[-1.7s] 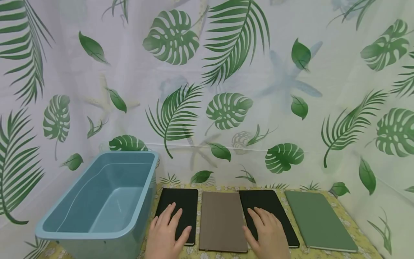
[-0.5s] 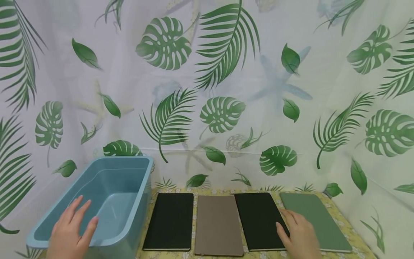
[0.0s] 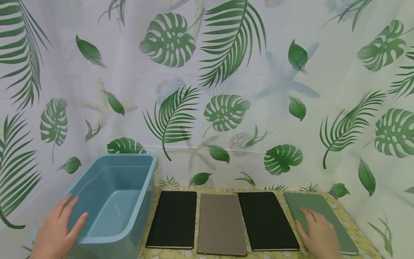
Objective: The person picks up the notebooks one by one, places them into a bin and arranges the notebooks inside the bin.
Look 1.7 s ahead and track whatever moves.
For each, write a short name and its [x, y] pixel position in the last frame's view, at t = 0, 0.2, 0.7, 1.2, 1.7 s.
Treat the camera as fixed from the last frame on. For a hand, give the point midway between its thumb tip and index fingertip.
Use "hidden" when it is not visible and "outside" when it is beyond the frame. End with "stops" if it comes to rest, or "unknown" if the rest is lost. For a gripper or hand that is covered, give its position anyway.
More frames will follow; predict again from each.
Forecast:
left hand: [102, 198] [96, 198] [88, 200] stops
right hand: [295, 207] [301, 209] [313, 213] [320, 216] [326, 218]

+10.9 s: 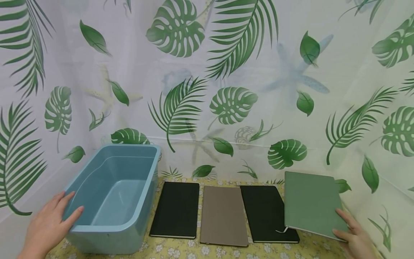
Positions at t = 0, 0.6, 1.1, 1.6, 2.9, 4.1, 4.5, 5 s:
green notebook: [314, 204] [302, 203] [295, 202] [285, 202] [260, 193] [236, 190] [229, 189] [219, 188]
right hand: [328, 208] [316, 209] [311, 208] [302, 207] [277, 200] [256, 197] [250, 196] [241, 195]

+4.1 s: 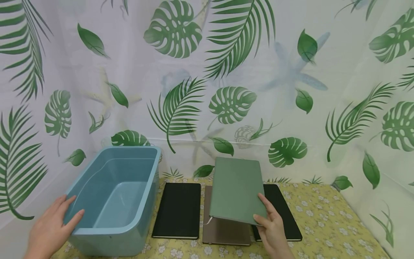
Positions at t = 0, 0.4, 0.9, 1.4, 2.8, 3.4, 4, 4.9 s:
green notebook: [237, 189] [230, 188] [220, 188] [210, 186] [189, 174] [173, 175] [155, 174] [136, 177]
right hand: [258, 196] [251, 194] [242, 194] [233, 192] [213, 181] [199, 178] [182, 175] [163, 176]

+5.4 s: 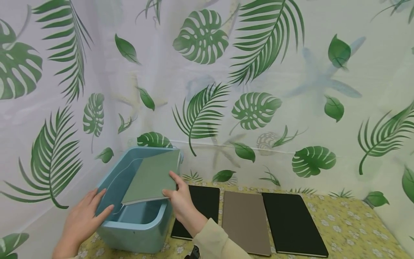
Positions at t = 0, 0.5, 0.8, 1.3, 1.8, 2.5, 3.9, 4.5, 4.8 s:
green notebook: [153, 177] [145, 177] [142, 178] [137, 194] [147, 203] stops
right hand: [176, 176] [165, 173] [162, 173] [159, 171] [163, 168] [188, 173] [230, 188] [245, 194] [251, 196]

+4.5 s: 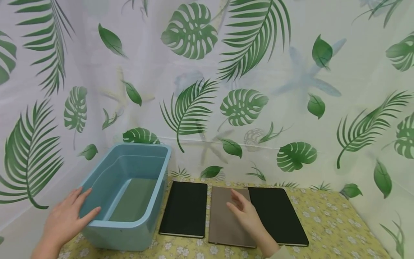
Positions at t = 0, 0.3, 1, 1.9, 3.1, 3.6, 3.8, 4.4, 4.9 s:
right hand: [233, 189] [238, 191] [254, 194] [268, 200] [280, 205] [288, 207] [291, 208] [297, 210] [297, 209]

